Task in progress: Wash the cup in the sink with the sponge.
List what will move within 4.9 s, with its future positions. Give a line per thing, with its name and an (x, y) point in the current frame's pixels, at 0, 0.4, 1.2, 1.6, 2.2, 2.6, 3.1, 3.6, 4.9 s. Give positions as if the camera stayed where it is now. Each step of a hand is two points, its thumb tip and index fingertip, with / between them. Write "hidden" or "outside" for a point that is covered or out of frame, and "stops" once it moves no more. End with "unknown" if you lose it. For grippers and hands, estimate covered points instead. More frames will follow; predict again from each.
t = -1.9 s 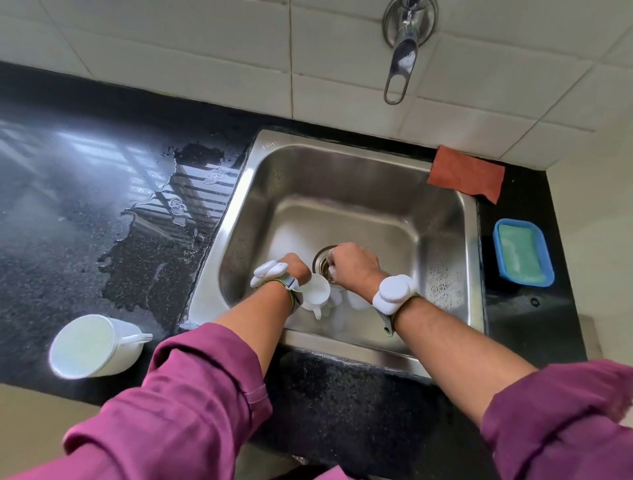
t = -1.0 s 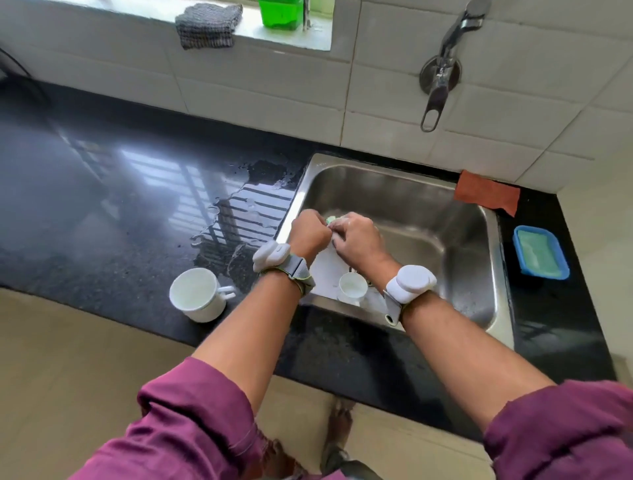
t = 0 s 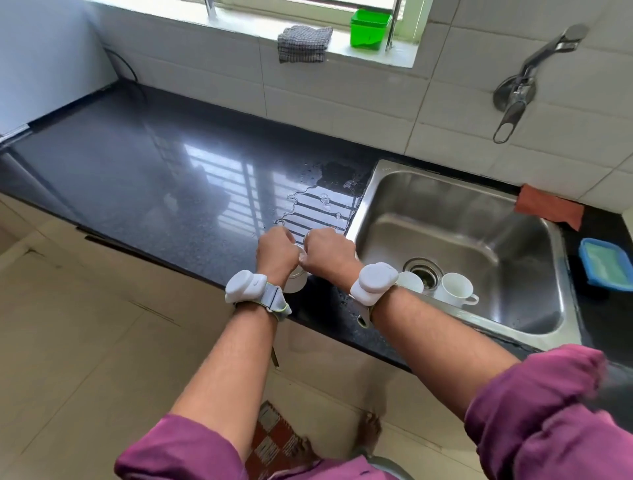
white ceramic cup: (296, 275) (296, 275) (441, 203) (460, 202) (483, 205) (480, 211) (476, 213) (445, 213) (466, 195)
green sponge: hidden hidden (459, 200) (493, 178) (483, 217) (490, 223) (478, 235) (463, 214) (486, 199)
left hand: (287, 249)/(292, 243) (298, 234)/(303, 232) (416, 192)/(439, 202) (439, 183)/(459, 199) (474, 190)/(475, 195) (464, 194)/(471, 204) (464, 195)/(469, 201) (430, 198)/(442, 212) (437, 177)/(455, 195)
right hand: (302, 252)/(307, 249) (323, 240)/(322, 240) (457, 199)/(460, 214) (502, 188)/(488, 168) (480, 220)/(473, 219) (483, 222)/(473, 220) (467, 223)/(456, 217) (473, 226)/(463, 213) (480, 204)/(477, 186)

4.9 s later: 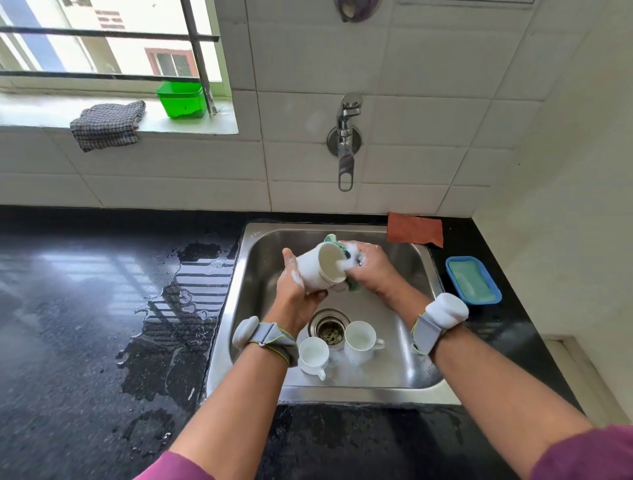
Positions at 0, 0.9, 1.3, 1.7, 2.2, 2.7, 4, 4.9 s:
white ceramic cup: (320, 267) (318, 262) (320, 264) (319, 263) (321, 256) (313, 254) (323, 277) (321, 270)
green sponge: (345, 259) (341, 248) (335, 248) (333, 245) (351, 259) (359, 257) (322, 268) (318, 262)
left hand: (290, 249)/(317, 260) (298, 249)/(333, 250) (303, 253)/(341, 254) (301, 252)/(339, 254) (298, 245)/(326, 248) (313, 271)/(319, 243) (317, 281)/(325, 270) (311, 243)/(335, 254)
right hand: (340, 267)/(333, 247) (343, 267)/(341, 247) (344, 270)/(341, 249) (345, 270)/(339, 245) (356, 274)/(353, 250) (372, 263)/(354, 242) (336, 282)/(317, 267) (339, 276)/(326, 258)

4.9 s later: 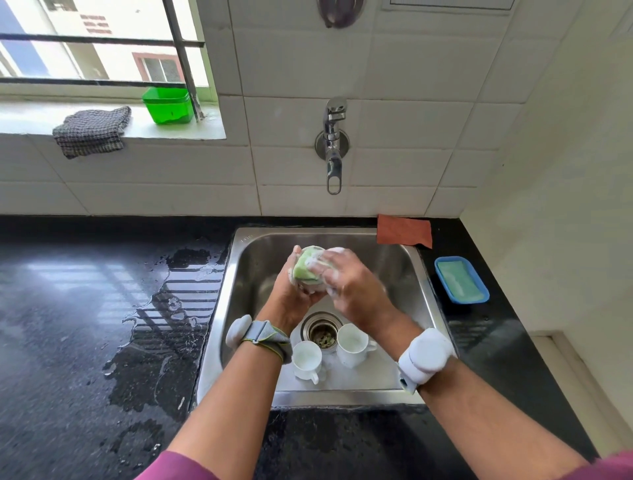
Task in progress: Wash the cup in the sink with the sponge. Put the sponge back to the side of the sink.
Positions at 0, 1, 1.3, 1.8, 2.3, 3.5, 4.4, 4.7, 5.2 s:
white ceramic cup: (311, 273) (314, 287) (293, 284) (276, 318) (279, 339) hidden (281, 343) stops
green sponge: (308, 265) (322, 283) (334, 266) (312, 299) (307, 308) (345, 283) (457, 265) (457, 265) (465, 261)
left hand: (300, 247)/(324, 258) (312, 262)/(323, 270) (292, 283)/(292, 275) (272, 328)/(266, 320) (275, 341)/(267, 337) (333, 268)/(333, 275) (421, 263)/(423, 264) (413, 264)/(417, 265) (355, 227)/(358, 222)
right hand: (329, 279)/(315, 261) (326, 294)/(316, 289) (336, 272)/(326, 260) (314, 306)/(311, 306) (308, 316)/(303, 315) (338, 288)/(335, 276) (448, 280)/(457, 266) (450, 277)/(458, 267) (389, 240)/(385, 237)

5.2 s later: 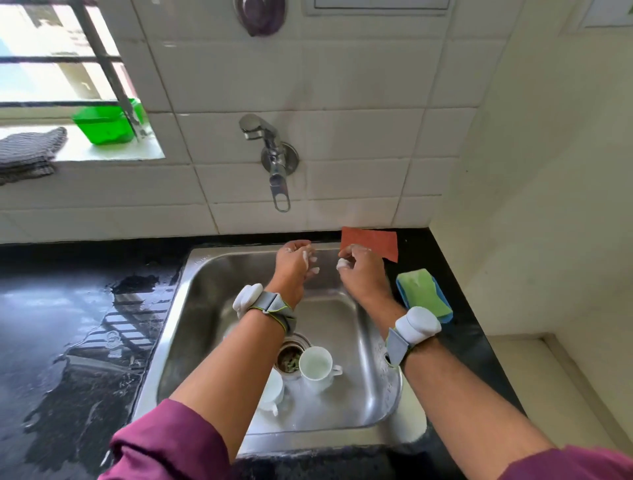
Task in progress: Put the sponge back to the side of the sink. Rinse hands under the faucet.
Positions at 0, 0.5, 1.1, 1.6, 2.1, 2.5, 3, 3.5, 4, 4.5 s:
chrome faucet lever: (280, 192) (279, 184) (280, 178) hidden hidden hidden hidden (291, 189) stops
left hand: (306, 247)/(308, 241) (271, 224)/(283, 202) (280, 227)/(288, 208) (262, 215)/(279, 205) (278, 206)/(282, 198) (283, 206)/(278, 199) (270, 200)/(271, 197) (276, 230)/(281, 225) (267, 237)/(272, 233) (269, 235)/(275, 238)
right hand: (341, 259)/(338, 256) (283, 185)/(274, 185) (256, 175)/(253, 165) (261, 204)/(261, 192) (262, 197)/(259, 188) (258, 197)/(258, 189) (258, 197)/(255, 193) (270, 215)/(263, 223) (275, 226)/(267, 233) (280, 270)/(276, 272)

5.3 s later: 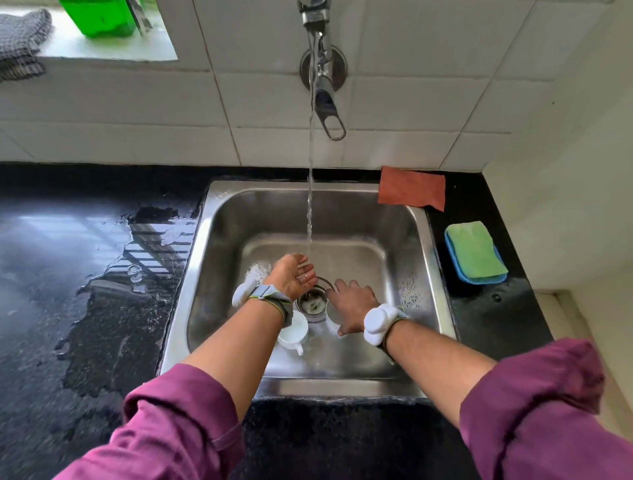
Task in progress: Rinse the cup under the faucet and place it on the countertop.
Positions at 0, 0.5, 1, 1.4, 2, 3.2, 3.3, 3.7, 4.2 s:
white ceramic cup: (336, 315) (332, 294) (308, 207) (302, 177) (300, 165) (311, 164) (314, 161) (310, 156) (295, 155)
left hand: (301, 259)/(310, 261) (302, 263)/(312, 263) (290, 208)/(303, 211) (285, 167)/(310, 172) (299, 167)/(306, 154) (289, 149)/(328, 160) (295, 144)/(329, 153) (301, 134)/(318, 150) (289, 134)/(317, 160)
right hand: (341, 333)/(333, 296) (335, 305)/(330, 274) (306, 220)/(306, 178) (299, 180)/(306, 147) (295, 160)/(294, 165) (299, 156)/(304, 154) (301, 147)/(311, 147) (300, 135)/(309, 140) (280, 142)/(309, 157)

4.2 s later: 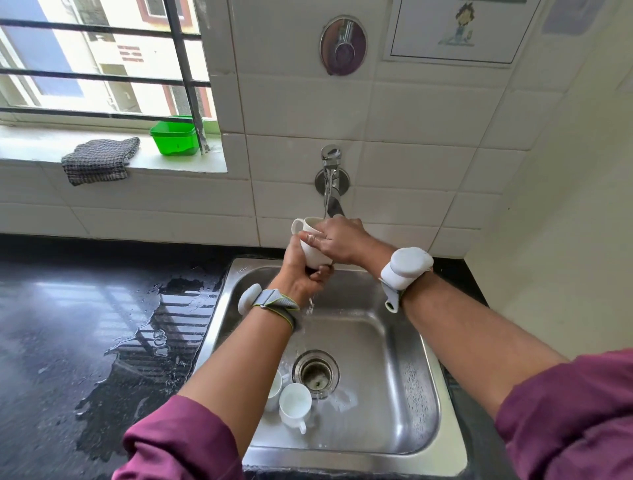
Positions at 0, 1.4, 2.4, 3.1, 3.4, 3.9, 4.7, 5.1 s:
white ceramic cup: (315, 243) (317, 271) (331, 277) (314, 243) (326, 234) (313, 251) (307, 243) (309, 254)
left hand: (307, 226)/(327, 246) (320, 261)/(310, 260) (324, 245)/(337, 269) (304, 225)/(327, 243) (317, 224)/(336, 232) (305, 238)/(324, 256) (286, 234)/(311, 247) (302, 232)/(303, 243)
right hand: (301, 233)/(322, 244) (315, 280)/(315, 280) (322, 238)/(319, 255) (306, 224)/(313, 238) (313, 221)/(319, 230) (316, 271)/(327, 265) (323, 213)/(315, 224) (339, 258)/(332, 254)

